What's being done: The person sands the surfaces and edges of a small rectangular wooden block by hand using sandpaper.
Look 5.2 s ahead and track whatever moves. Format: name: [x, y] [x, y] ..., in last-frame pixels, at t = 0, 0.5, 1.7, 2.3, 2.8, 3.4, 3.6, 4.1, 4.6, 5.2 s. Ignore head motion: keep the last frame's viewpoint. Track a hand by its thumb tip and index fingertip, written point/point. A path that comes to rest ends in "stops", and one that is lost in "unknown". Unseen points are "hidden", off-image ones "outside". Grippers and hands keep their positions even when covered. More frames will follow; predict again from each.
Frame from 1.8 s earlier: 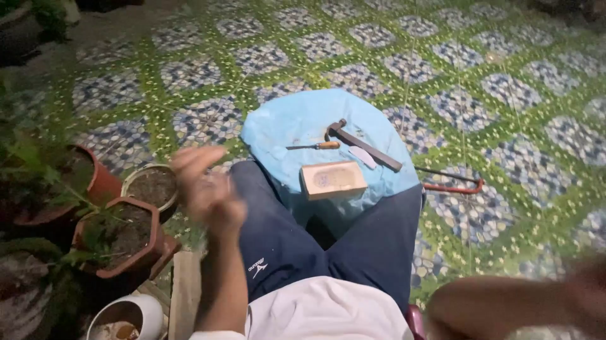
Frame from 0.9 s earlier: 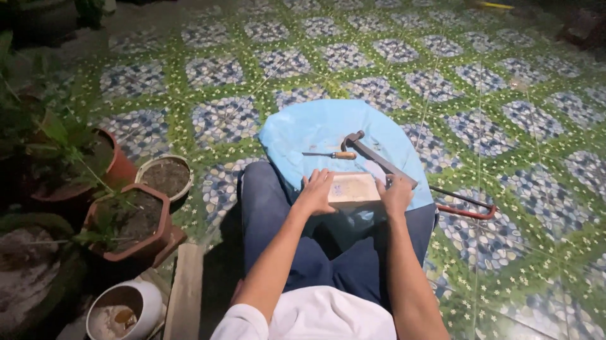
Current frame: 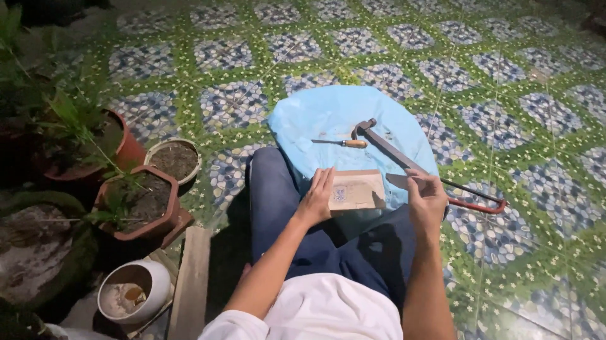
folded piece of sandpaper: [401, 181] [335, 222] [328, 228] [324, 224] [324, 225] [327, 221] [335, 219] [337, 220] [329, 222] [325, 224]
left hand: [345, 212]/[334, 167] [329, 197]/[336, 168] [327, 191]/[334, 172] stops
right hand: [406, 178]/[409, 177] [349, 216]/[356, 201] [346, 205]/[351, 207] stops

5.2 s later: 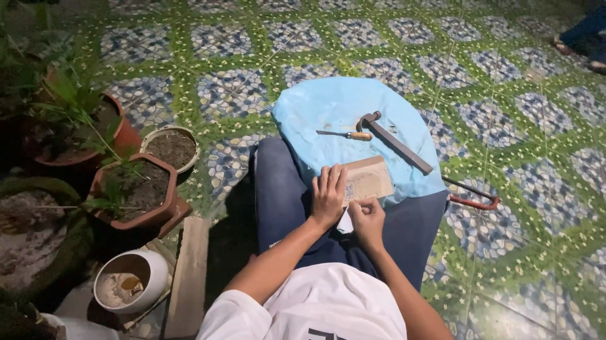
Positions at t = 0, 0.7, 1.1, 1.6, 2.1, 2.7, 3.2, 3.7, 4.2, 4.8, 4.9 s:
rectangular wooden block: [364, 180] [362, 181] [363, 180] [363, 182] [362, 184] [364, 182] [365, 195] [351, 176] [353, 169] stops
folded piece of sandpaper: [346, 221] [345, 221] [348, 219] [346, 222] [344, 224] [351, 221] [352, 240] [351, 221] [356, 206] [355, 199] [352, 198]
left hand: [339, 184]/[346, 167] [337, 186]/[345, 167] [336, 187]/[345, 168] [336, 188]/[344, 169] [337, 189]/[344, 170] [339, 190]/[346, 171] [353, 207]/[343, 183] [348, 203]/[332, 165] [351, 189]/[328, 159] [350, 188]/[332, 160] [346, 187]/[331, 159]
right hand: [355, 201]/[358, 202] [354, 202]/[357, 202] [356, 203]/[358, 204] [353, 203]/[356, 204] [354, 205]/[356, 206] [358, 205]/[361, 205] [359, 218]/[363, 219] [356, 200]/[360, 202] [358, 189]/[362, 189] [358, 185]/[361, 187] [352, 184]/[355, 186]

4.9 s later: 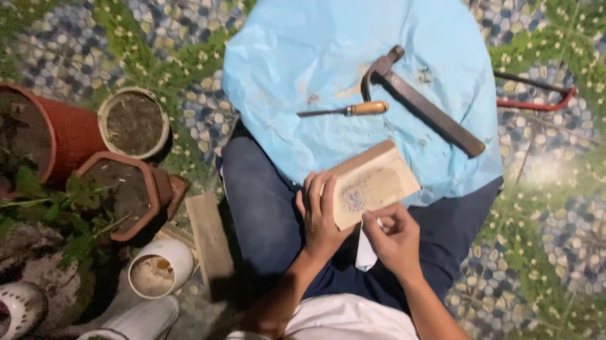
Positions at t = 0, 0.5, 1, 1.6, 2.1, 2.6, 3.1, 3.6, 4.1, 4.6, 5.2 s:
folded piece of sandpaper: [366, 247] [370, 247] [368, 250] [365, 250] [361, 254] [362, 266] [381, 253] [387, 248] [394, 241] [393, 246] [392, 228]
left hand: [358, 212]/[334, 177] [363, 219]/[339, 182] [359, 220]/[334, 185] [358, 220]/[331, 187] [356, 220]/[331, 187] [354, 221]/[329, 187] [360, 222]/[330, 188] [364, 222]/[328, 185] [364, 224]/[330, 186] [364, 223]/[329, 187] [359, 226]/[331, 190]
right hand: [368, 219]/[373, 221] [374, 221]/[376, 223] [371, 222]/[376, 226] [368, 223]/[374, 227] [364, 229]/[369, 232] [361, 238]/[364, 236] [385, 227]/[391, 229] [389, 214]/[392, 214] [392, 212]/[396, 210] [388, 215]/[392, 212] [392, 228]/[391, 214]

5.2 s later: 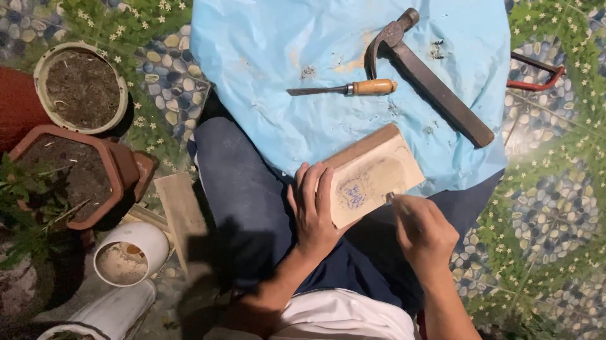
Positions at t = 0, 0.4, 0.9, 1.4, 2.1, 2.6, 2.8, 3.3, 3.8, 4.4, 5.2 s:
rectangular wooden block: [371, 176] [372, 176] [370, 174] [372, 174] [372, 174] [371, 173] [371, 173] [373, 172] [372, 172] [373, 173] [359, 181]
folded piece of sandpaper: [400, 212] [396, 211] [394, 211] [399, 211] [410, 202] [397, 218] [401, 219] [400, 221] [420, 219] [427, 180] [427, 187]
left hand: [361, 207]/[332, 170] [361, 207]/[332, 170] [367, 204]/[330, 166] [367, 204]/[330, 166] [368, 203]/[331, 164] [368, 204]/[332, 164] [369, 204]/[332, 165] [368, 203]/[332, 165] [369, 202]/[332, 164] [365, 203]/[334, 163] [359, 225]/[302, 157]
right hand: [399, 211]/[400, 197] [400, 220]/[397, 200] [401, 212]/[393, 200] [405, 210]/[394, 198] [402, 200]/[401, 200] [394, 190]/[394, 216] [396, 189]/[395, 213] [396, 191]/[400, 217] [420, 194]/[421, 217] [425, 175]/[425, 161] [422, 187]/[423, 180]

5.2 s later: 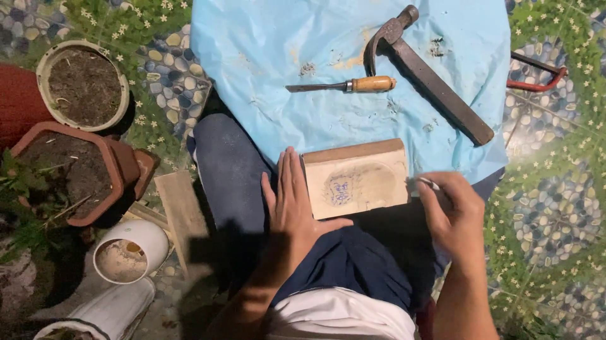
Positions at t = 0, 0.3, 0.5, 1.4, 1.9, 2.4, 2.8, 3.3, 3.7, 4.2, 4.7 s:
folded piece of sandpaper: [423, 185] [395, 149] [401, 155] [386, 161] [371, 154] [379, 155] [368, 151] [359, 152] [367, 153] [353, 151] [357, 148]
left hand: [355, 223]/[299, 154] [355, 207]/[306, 153] [348, 204]/[304, 150] [355, 206]/[307, 148] [352, 181]/[308, 147] [323, 179]/[308, 148] [347, 175]/[307, 147] [362, 189]/[313, 149] [340, 182]/[314, 147] [363, 185]/[313, 149] [361, 194]/[314, 148]
right hand: [419, 185]/[420, 178] [392, 153]/[391, 146] [396, 157]/[396, 151] [383, 165]/[378, 159] [374, 160]/[368, 148] [379, 160]/[373, 150] [363, 158]/[360, 149] [363, 161]/[358, 150] [372, 164]/[361, 150] [352, 162]/[350, 146] [359, 160]/[353, 144]

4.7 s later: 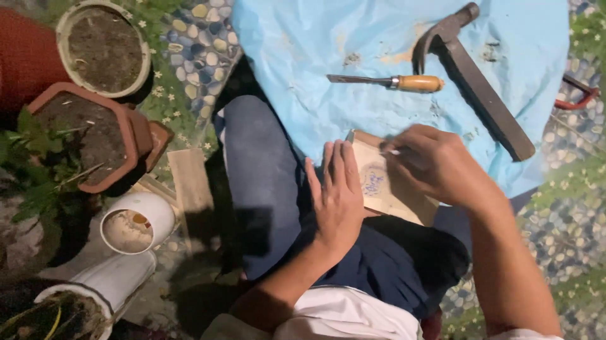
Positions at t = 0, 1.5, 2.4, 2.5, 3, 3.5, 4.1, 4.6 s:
rectangular wooden block: [393, 179] [389, 176] [395, 178] [395, 179] [402, 183] [406, 174] [410, 171] [410, 169]
folded piece of sandpaper: [396, 153] [391, 157] [450, 145] [458, 158] [472, 217] [464, 221] [458, 211] [458, 208]
left hand: [384, 199]/[346, 147] [383, 185]/[341, 145] [352, 177]/[345, 148] [354, 178]/[347, 148] [398, 222]/[354, 153] [388, 208]/[348, 159] [392, 210]/[392, 131] [389, 197]/[395, 132]
right hand: [396, 166]/[391, 149] [392, 162]/[389, 147] [442, 151]/[442, 142] [457, 161]/[455, 150] [474, 209]/[477, 201] [469, 216]/[472, 209] [459, 195]/[470, 188] [454, 190]/[461, 184]

